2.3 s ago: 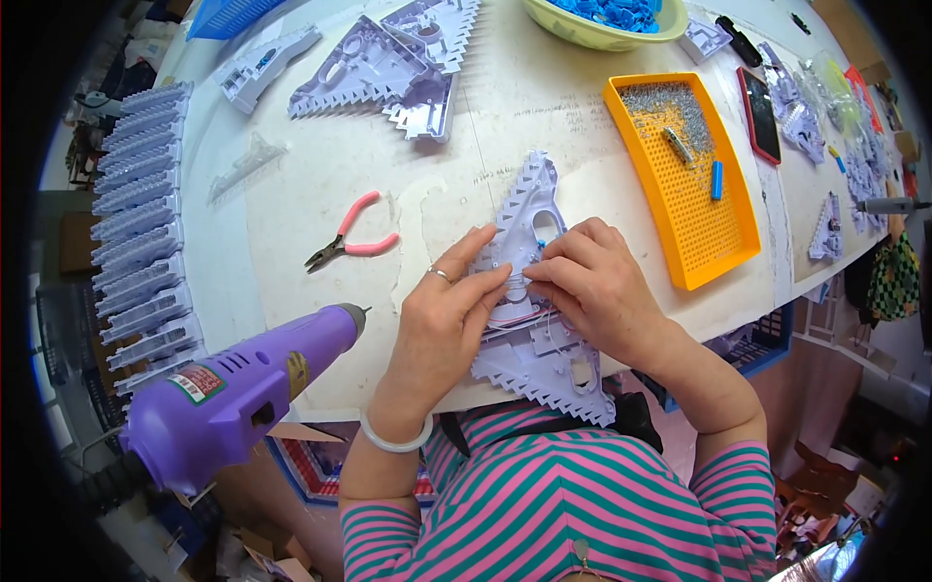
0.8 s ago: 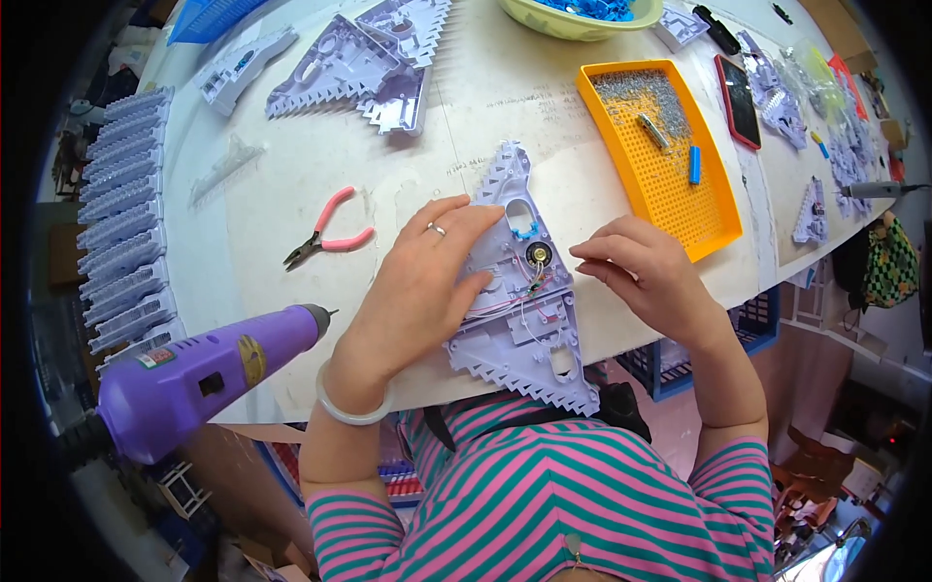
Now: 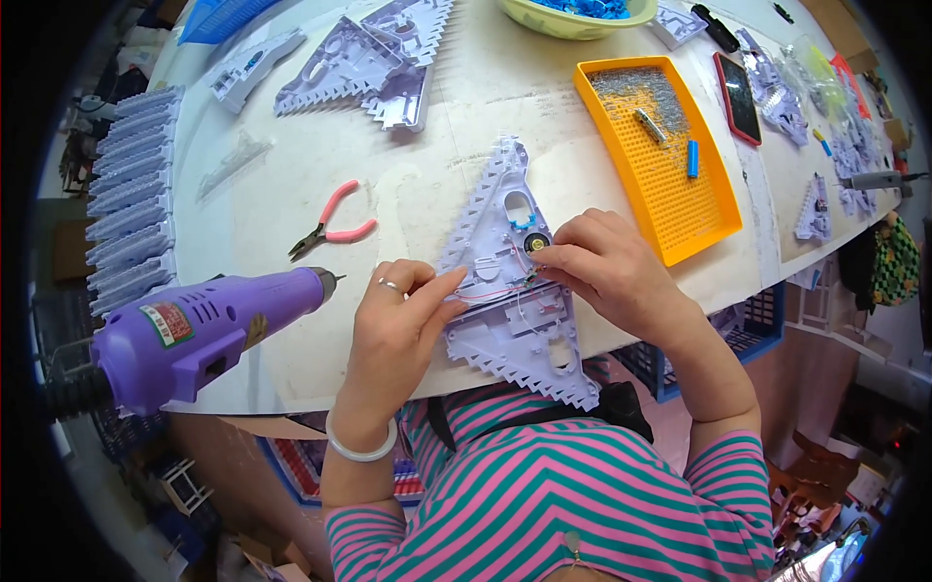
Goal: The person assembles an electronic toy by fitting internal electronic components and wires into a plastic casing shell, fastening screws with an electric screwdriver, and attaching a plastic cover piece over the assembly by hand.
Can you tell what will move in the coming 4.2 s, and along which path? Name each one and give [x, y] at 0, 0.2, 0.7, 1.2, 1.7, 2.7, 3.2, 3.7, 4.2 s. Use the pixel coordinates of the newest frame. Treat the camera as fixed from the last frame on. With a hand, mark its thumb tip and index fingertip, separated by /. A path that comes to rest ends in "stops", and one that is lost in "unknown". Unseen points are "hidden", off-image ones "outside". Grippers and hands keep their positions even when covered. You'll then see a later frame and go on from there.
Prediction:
thin red and white wires: [501, 292] [501, 290] [516, 273] [521, 266] [523, 272] [519, 268] [529, 267] stops
left hand: [458, 309]/[459, 279] [467, 301]/[466, 281] [495, 295]/[500, 276] [503, 279]/[513, 259] [508, 271]/[512, 256] [513, 280]/[516, 256] [506, 278]/[512, 258] [515, 273]/[519, 267] [505, 273]/[507, 267]
right hand: [551, 279]/[541, 257] [541, 274]/[544, 259] [531, 259]/[542, 248] [534, 260]/[530, 245] [547, 276]/[547, 261] [534, 270]/[538, 258] [555, 271]/[548, 251] [554, 277]/[543, 258] [631, 356]/[598, 333]

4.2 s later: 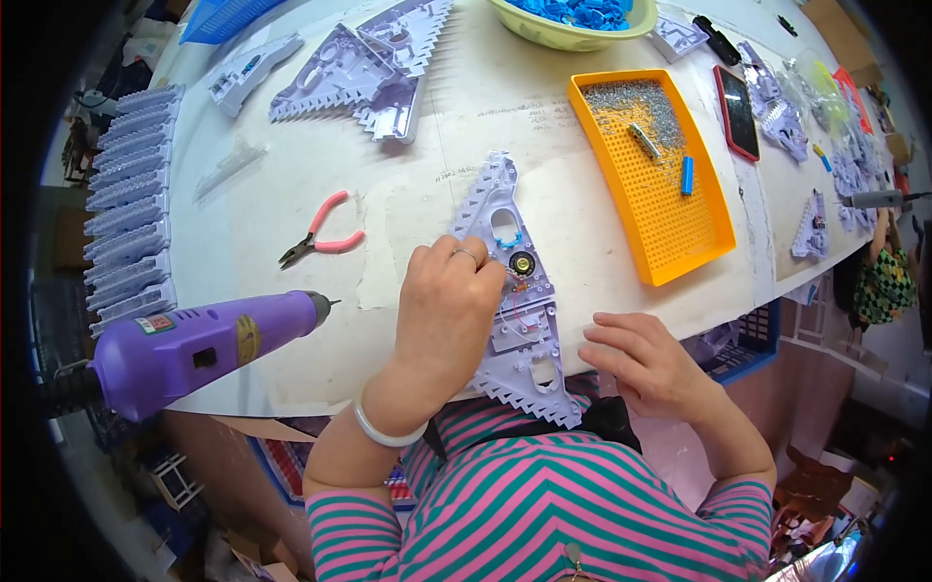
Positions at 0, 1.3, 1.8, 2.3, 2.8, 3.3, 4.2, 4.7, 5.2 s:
lavender casing half with battery compartment: [521, 362] [498, 382] [509, 364] [502, 350] [479, 267] [478, 266] [489, 255] stops
thin red and white wires: [513, 287] [512, 289] [506, 285] [491, 281] hidden hidden hidden hidden hidden
left hand: [491, 287]/[494, 282] [486, 282]/[501, 271] [475, 279]/[499, 268] [455, 295]/[457, 281] [452, 323]/[425, 247] [437, 342]/[440, 296] [423, 332]/[421, 287] [435, 327]/[423, 292] [437, 330]/[428, 291]
right hand: [618, 374]/[584, 351] [553, 376]/[527, 356] [546, 348]/[541, 323] [544, 337]/[533, 315] [526, 266]/[519, 252] [521, 245]/[521, 224] [507, 230]/[501, 212] [504, 227]/[493, 215] [511, 228]/[503, 206]

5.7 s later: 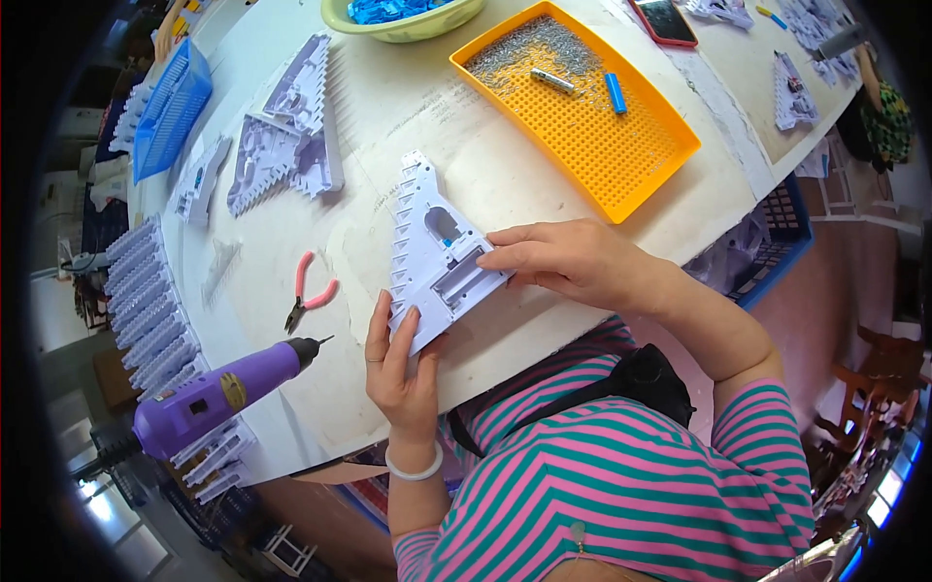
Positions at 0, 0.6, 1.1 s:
left hand: [432, 341]/[412, 309] [451, 336]/[421, 310] [440, 284]/[415, 285]
right hand: [522, 278]/[480, 259] [514, 293]/[494, 260] [526, 284]/[499, 258]

